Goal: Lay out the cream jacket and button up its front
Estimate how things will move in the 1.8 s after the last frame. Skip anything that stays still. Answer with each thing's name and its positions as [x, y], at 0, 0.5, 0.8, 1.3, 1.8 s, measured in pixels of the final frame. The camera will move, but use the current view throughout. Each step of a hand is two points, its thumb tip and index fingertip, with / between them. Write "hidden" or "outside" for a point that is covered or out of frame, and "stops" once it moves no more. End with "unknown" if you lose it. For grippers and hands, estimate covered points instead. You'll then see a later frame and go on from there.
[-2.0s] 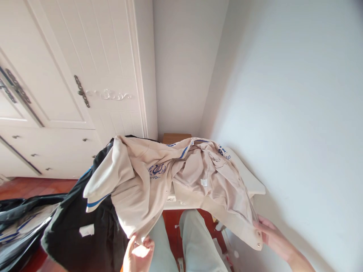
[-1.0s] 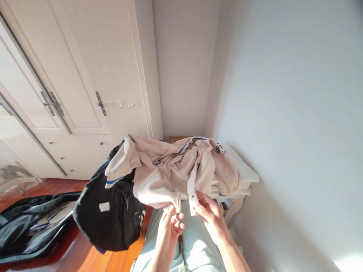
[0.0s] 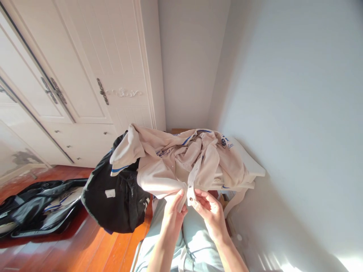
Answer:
left hand: [183, 190]/[183, 194] [183, 195]/[185, 195] [187, 195]/[188, 197] [175, 199]/[188, 196] [182, 201]/[183, 201]
right hand: [193, 201]/[193, 192] [192, 202]/[192, 193] [187, 205]/[189, 190] [182, 204]/[177, 202] [185, 197]/[185, 194]

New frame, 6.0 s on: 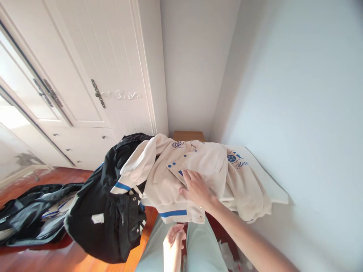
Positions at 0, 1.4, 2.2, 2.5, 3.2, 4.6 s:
cream jacket with blue trim: [193, 170] [195, 185] stops
right hand: [181, 190]/[181, 172] [225, 211]/[222, 211] [214, 226]/[212, 218] [206, 225]/[204, 217] [205, 228]/[202, 217] [205, 215]/[200, 210]

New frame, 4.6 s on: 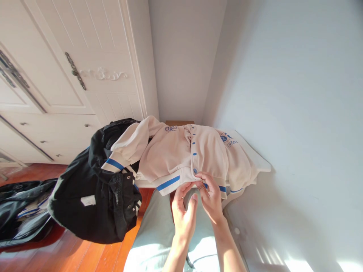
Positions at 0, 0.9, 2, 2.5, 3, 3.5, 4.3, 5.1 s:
left hand: [194, 193]/[192, 184] [195, 195]/[194, 189] [191, 183]/[187, 178] [189, 184]/[186, 180] [190, 185]/[186, 179] [189, 185]/[188, 180] [190, 185]/[190, 185] [194, 190]/[192, 194]
right hand: [200, 181]/[195, 177] [203, 183]/[197, 182] [198, 178]/[198, 173] [201, 181]/[202, 174] [202, 181]/[203, 175] [200, 180]/[202, 174] [202, 184]/[201, 176] [198, 192]/[203, 170]

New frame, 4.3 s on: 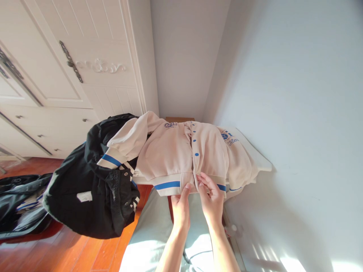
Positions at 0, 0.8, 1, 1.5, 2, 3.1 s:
left hand: [189, 183]/[189, 183] [193, 189]/[191, 192] [193, 188]/[191, 191] [190, 187]/[190, 189] [190, 187]/[189, 184] [190, 189]/[190, 188]
right hand: [201, 182]/[200, 174] [197, 190]/[203, 168] [200, 187]/[202, 167] [199, 186]/[200, 164] [200, 186]/[199, 163] [201, 189]/[196, 169]

